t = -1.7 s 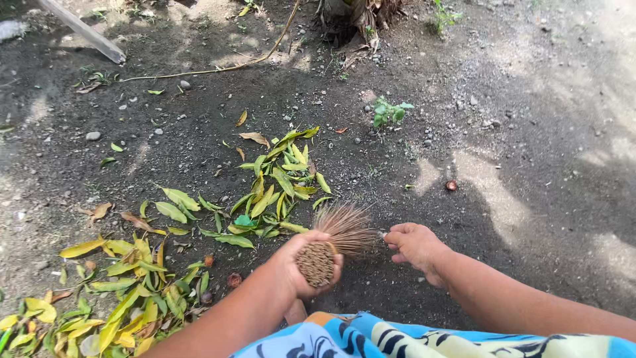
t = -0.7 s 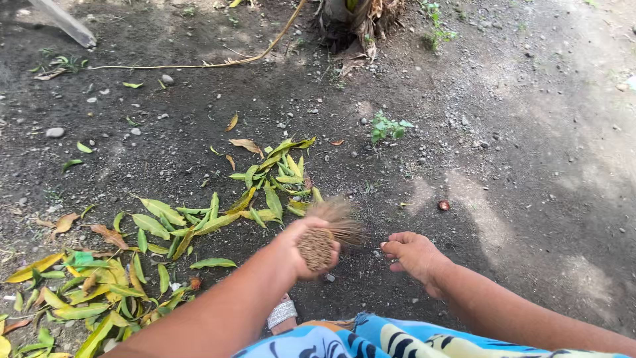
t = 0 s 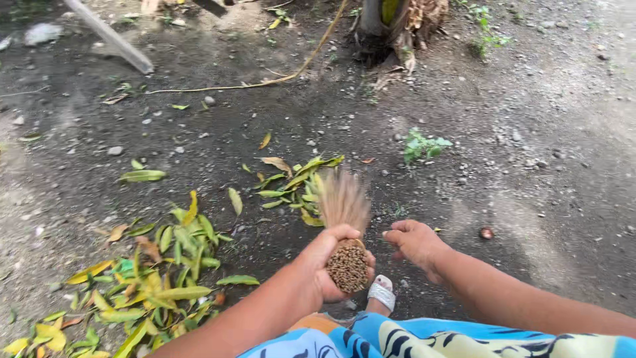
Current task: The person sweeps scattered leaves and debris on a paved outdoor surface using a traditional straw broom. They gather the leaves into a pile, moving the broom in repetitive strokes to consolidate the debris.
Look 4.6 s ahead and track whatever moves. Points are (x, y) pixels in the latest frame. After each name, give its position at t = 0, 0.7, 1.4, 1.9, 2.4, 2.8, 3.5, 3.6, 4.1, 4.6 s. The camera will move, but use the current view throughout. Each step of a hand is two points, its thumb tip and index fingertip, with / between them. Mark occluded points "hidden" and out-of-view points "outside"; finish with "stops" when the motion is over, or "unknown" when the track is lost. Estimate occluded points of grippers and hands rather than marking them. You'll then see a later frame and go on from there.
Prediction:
straw hand broom: (344, 227) (259, 209) (391, 213) (223, 188) (348, 163) (232, 192) (201, 237) (173, 231) (293, 166) (162, 196)
pile of green and yellow leaves: (159, 273) (159, 272) (169, 216) (139, 236) (146, 235) (143, 261) (75, 301) (67, 297) (37, 258) (37, 258)
left hand: (357, 232)/(364, 243) (287, 214)/(290, 223) (389, 207)/(392, 219) (244, 183)/(250, 191) (346, 157)/(350, 167) (256, 189)/(260, 195) (204, 226)/(211, 235) (195, 222)/(201, 230) (296, 167)/(301, 174) (184, 191)/(196, 195)
right hand: (385, 235)/(390, 230) (390, 230)/(392, 228) (436, 233)/(440, 233) (383, 208)/(385, 207) (388, 194)/(390, 193) (366, 187)/(369, 185) (321, 176)/(324, 178) (317, 176)/(320, 175) (313, 163)/(315, 164) (248, 161)/(253, 165)

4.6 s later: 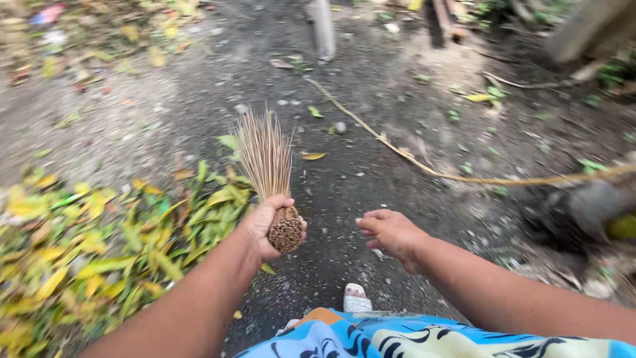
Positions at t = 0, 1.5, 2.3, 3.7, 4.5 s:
straw hand broom: (273, 189) (116, 284) (62, 326) (56, 260) (18, 336)
pile of green and yellow leaves: (119, 244) (119, 244) (119, 244) outside outside
left hand: (291, 198)/(296, 207) (135, 297)/(167, 301) (79, 349)/(113, 344) outside outside
right hand: (357, 222)/(359, 221) (111, 273)/(128, 290) (66, 315)/(84, 326) (56, 287)/(68, 288) (18, 339)/(40, 340)

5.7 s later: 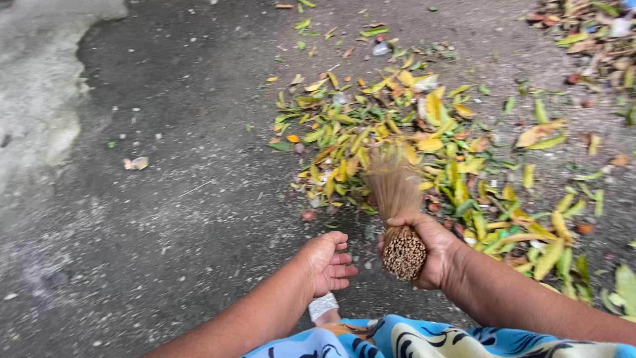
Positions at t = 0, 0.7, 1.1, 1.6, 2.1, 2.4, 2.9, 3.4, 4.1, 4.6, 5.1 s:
straw hand broom: (399, 214) (428, 175) (325, 199) (402, 181) (283, 206) (363, 175) (300, 194) (329, 183) (396, 166) (291, 195) (301, 184)
pile of green and yellow leaves: (412, 149) (381, 131) (368, 145) (372, 137) (370, 145) (369, 139) (364, 146) (364, 146) (384, 149) (376, 150) (356, 152)
left hand: (345, 236)/(348, 245) (289, 223)/(296, 233) (292, 230)/(299, 241) (269, 223)/(278, 233) (270, 216)/(279, 226) (248, 223)/(257, 233) (264, 220)/(271, 229) (261, 221)/(268, 231) (267, 215)/(275, 226) (267, 212)/(276, 223) (262, 206)/(270, 217)
right hand: (392, 222)/(387, 230) (409, 179)/(410, 185) (324, 205)/(325, 209) (379, 192)/(378, 196) (292, 198)/(288, 212) (358, 177)/(357, 183) (308, 194)/(305, 205) (316, 196)/(315, 201) (378, 172)/(378, 176) (298, 185)/(296, 195) (290, 189)/(286, 197)

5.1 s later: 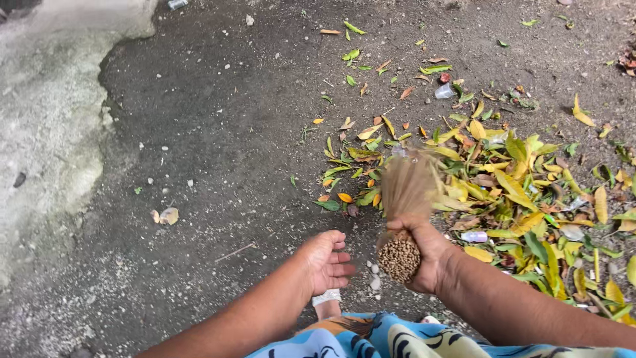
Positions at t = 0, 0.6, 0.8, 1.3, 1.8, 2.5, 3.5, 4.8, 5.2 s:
straw hand broom: (404, 219) (468, 193) (493, 179) (416, 217) (392, 204) (466, 187) (457, 193) (380, 205) (459, 185)
pile of green and yellow leaves: (502, 194) (535, 177) (526, 185) (515, 176) (493, 179) (528, 180) (529, 190) (544, 182) (544, 182)
left hand: (343, 236)/(346, 246) (333, 230)/(337, 239) (340, 228)/(343, 239) (334, 225)/(339, 236) (332, 229)/(336, 239) (335, 223)/(339, 234) (327, 231)/(331, 242) (370, 202)/(375, 214) (337, 213)/(339, 223)
right hand: (389, 224)/(384, 233) (464, 194)/(460, 199) (454, 194)/(451, 198) (432, 200)/(426, 209) (387, 211)/(382, 220) (449, 190)/(447, 195) (429, 195)/(427, 199) (391, 201)/(383, 217) (459, 180)/(453, 187)

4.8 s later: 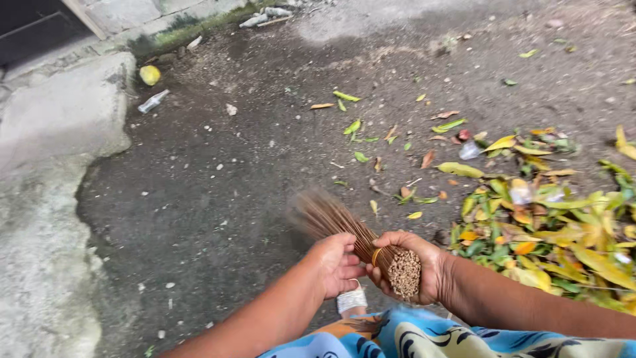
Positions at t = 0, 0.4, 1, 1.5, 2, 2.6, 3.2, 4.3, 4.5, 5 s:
straw hand broom: (366, 246) (445, 214) (346, 243) (416, 203) (316, 231) (497, 228) (353, 205) (344, 204) (434, 199) (477, 175)
pile of green and yellow leaves: (552, 229) (552, 229) (552, 229) (552, 229) (552, 229) outside outside stops
left hand: (355, 237)/(361, 247) (321, 250)/(324, 259) (324, 249)/(330, 259) (327, 247)/(329, 256) (340, 222)/(350, 230) (488, 237)/(494, 253) (377, 207)/(376, 217) (372, 192)/(374, 198) (456, 212)/(449, 220) (509, 201)/(506, 211)
right hand: (376, 241)/(369, 259) (444, 209)/(440, 216) (357, 237)/(350, 254) (391, 222)/(395, 229) (399, 241)/(397, 223) (529, 249)/(522, 252) (564, 223)/(555, 236) (581, 247)/(569, 254) (572, 242)/(559, 247) (603, 260)/(583, 262)

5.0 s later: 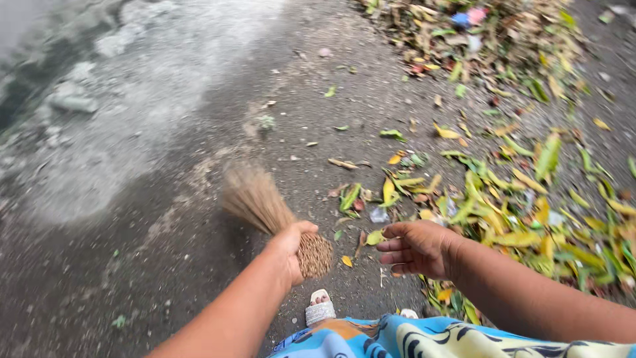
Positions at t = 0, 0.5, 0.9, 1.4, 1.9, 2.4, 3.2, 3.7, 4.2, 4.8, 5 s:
straw hand broom: (281, 223) (379, 222) (405, 265) (459, 354) (411, 307) outside (485, 323) (468, 269) outside (461, 270) (503, 327)
pile of green and yellow leaves: (507, 219) (592, 256) outside outside outside outside outside (597, 274) (609, 345) (595, 303) (628, 324)
left hand: (315, 226)/(319, 234) (381, 227)/(382, 239) (415, 245)/(420, 254) outside (421, 325)/(410, 330) outside outside (472, 285)/(465, 288) outside (466, 306)/(458, 309) (505, 357)/outside
right hand: (386, 231)/(380, 237) (438, 266)/(429, 271) (485, 323)/(475, 323) outside outside outside outside outside outside outside outside

